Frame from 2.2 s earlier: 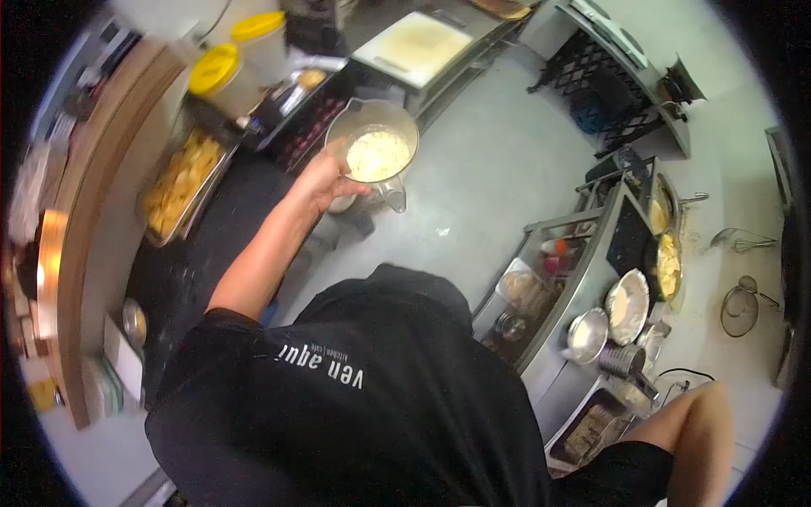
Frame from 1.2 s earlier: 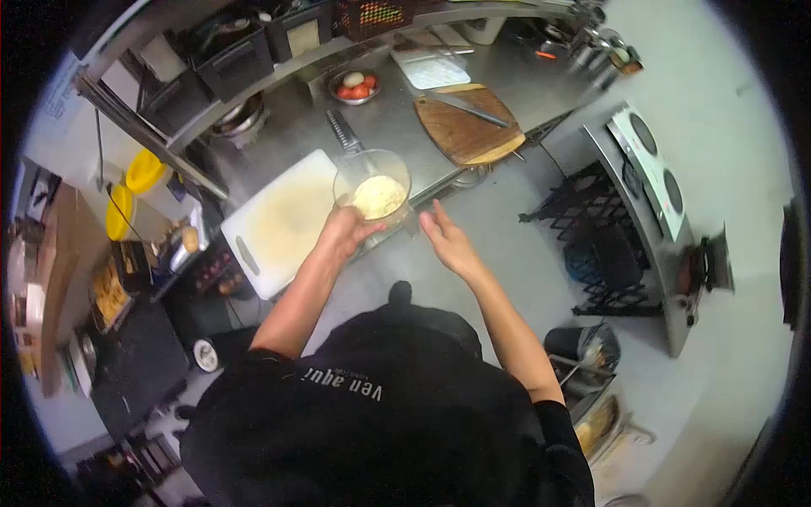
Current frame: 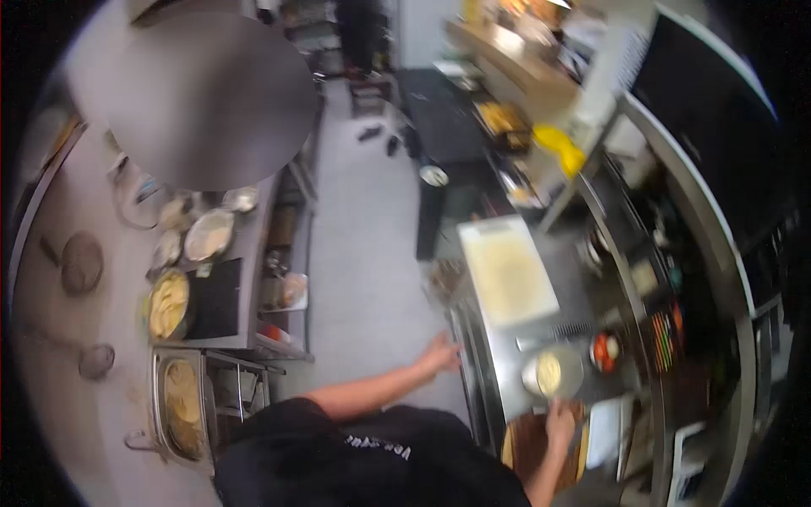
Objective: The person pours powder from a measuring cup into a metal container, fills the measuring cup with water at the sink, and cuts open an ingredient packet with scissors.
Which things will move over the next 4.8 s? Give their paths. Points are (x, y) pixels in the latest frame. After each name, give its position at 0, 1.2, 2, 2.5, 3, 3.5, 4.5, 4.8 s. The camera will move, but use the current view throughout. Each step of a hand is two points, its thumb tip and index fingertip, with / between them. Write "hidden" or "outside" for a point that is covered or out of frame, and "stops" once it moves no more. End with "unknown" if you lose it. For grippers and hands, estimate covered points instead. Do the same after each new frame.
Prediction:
left hand: (459, 346)/(443, 333) (482, 452)/(472, 411) unknown
right hand: (557, 399)/(557, 406) (476, 468)/(486, 443) outside/(509, 501) (468, 505)/(485, 491) unknown

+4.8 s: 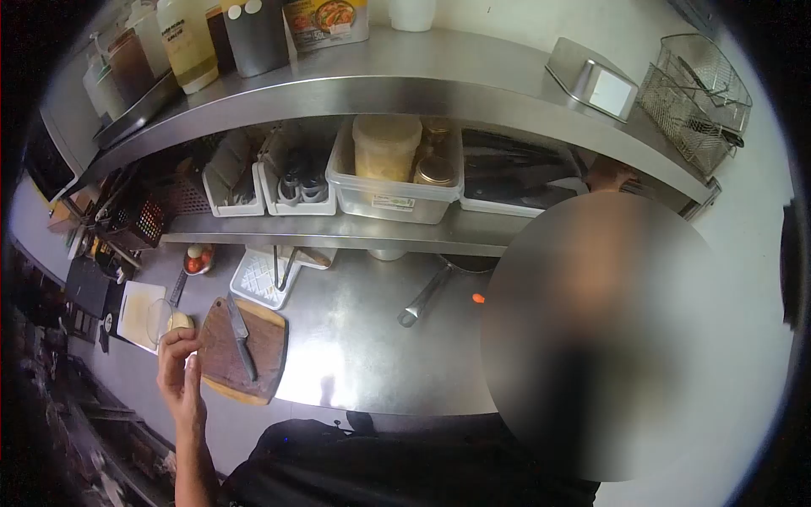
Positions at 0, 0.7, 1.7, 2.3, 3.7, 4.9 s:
square stainless steel container: hidden hidden (532, 169) (502, 266) (215, 374) (215, 374)
left hand: (195, 358)/(197, 350) (228, 353)/(227, 348) (266, 375)/(259, 362) (300, 365)/(283, 323) (181, 371)/(179, 364) (170, 357)/(164, 344)
right hand: (588, 174)/(611, 141) (583, 157)/(612, 136) (532, 195)/(541, 149) (541, 275)/(516, 259) (171, 327)/(181, 322) (160, 333)/(177, 321)

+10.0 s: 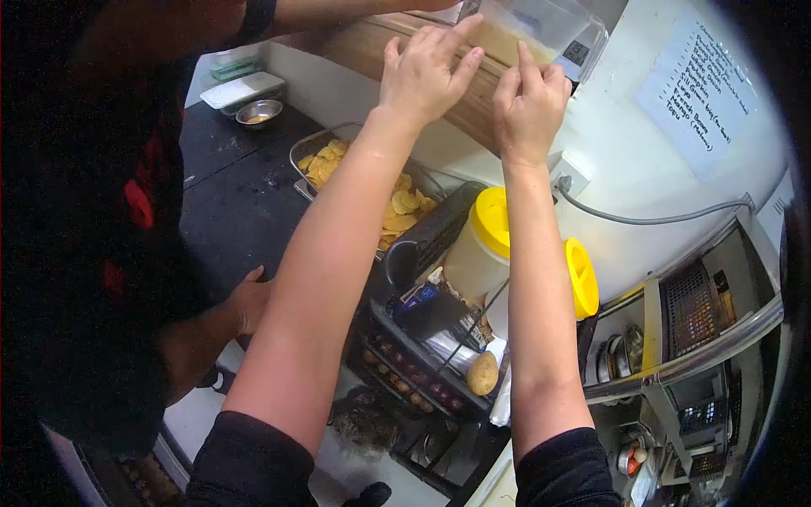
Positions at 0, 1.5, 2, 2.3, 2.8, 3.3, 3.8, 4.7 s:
left hand: (480, 56)/(480, 21) (479, 55)/(476, 29) (480, 57)/(463, 31) (483, 60)/(469, 34) (485, 54)/(462, 36) (484, 53)/(458, 40) (474, 45)/(460, 34) (494, 44)/(486, 11)
right hand: (511, 70)/(518, 46) (511, 69)/(519, 49) (512, 69)/(519, 50) (511, 69)/(519, 50) (510, 70)/(521, 53) (506, 74)/(509, 69) stops

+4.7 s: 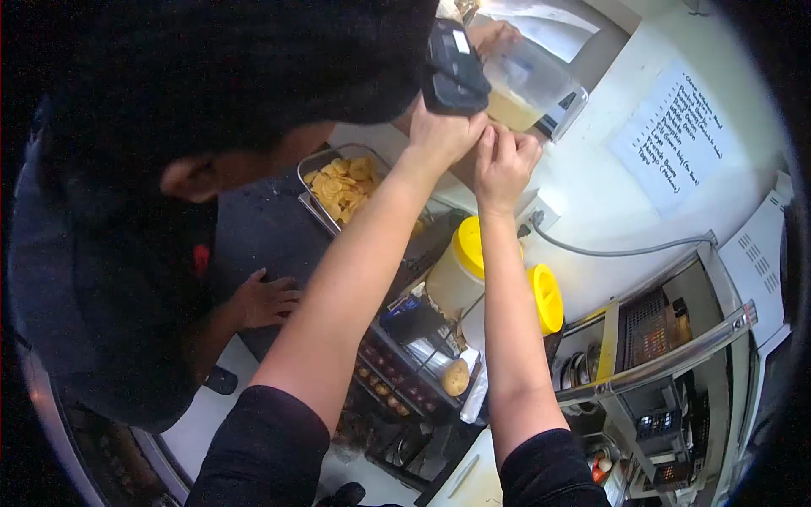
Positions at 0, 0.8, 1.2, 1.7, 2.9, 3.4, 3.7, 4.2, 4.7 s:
left hand: (487, 109)/(484, 81) (478, 107)/(485, 80) (479, 111)/(479, 88) (479, 113)/(481, 78) (478, 103)/(496, 59) (474, 119)/(463, 74) (347, 289)/(329, 261) (308, 334)/(292, 316) (295, 312)/(280, 301)

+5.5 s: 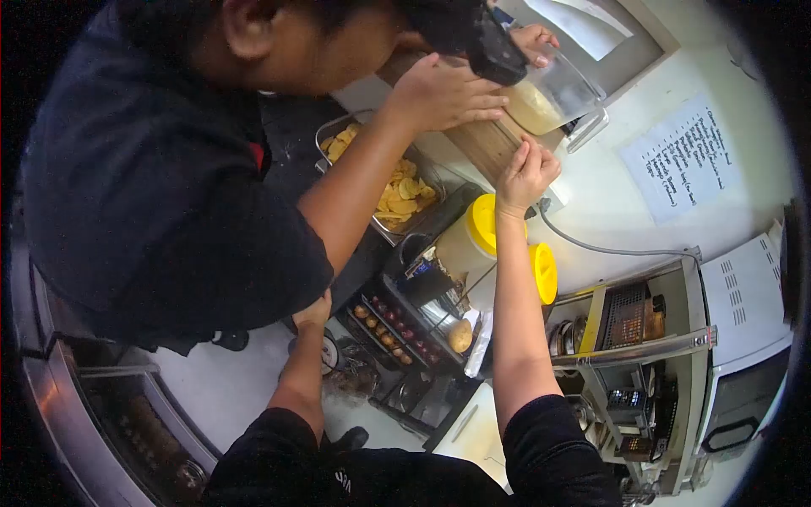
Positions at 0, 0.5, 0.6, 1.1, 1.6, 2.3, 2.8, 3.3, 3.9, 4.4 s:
clear plastic measuring cup: (550, 96) (550, 96) (545, 94) (584, 155) (573, 505) outside outside outside outside outside
left hand: (324, 283)/(310, 277) (331, 290)/(314, 272) (334, 295)/(318, 272) (390, 310)/(382, 280) (456, 425)/(462, 399) outside/(553, 506) (569, 502)/(573, 494) outside/(568, 502) outside outside
right hand: (523, 145)/(527, 138) (618, 115)/(602, 132) (615, 101)/(589, 121) (663, 197)/(648, 214) outside outside outside outside outside outside

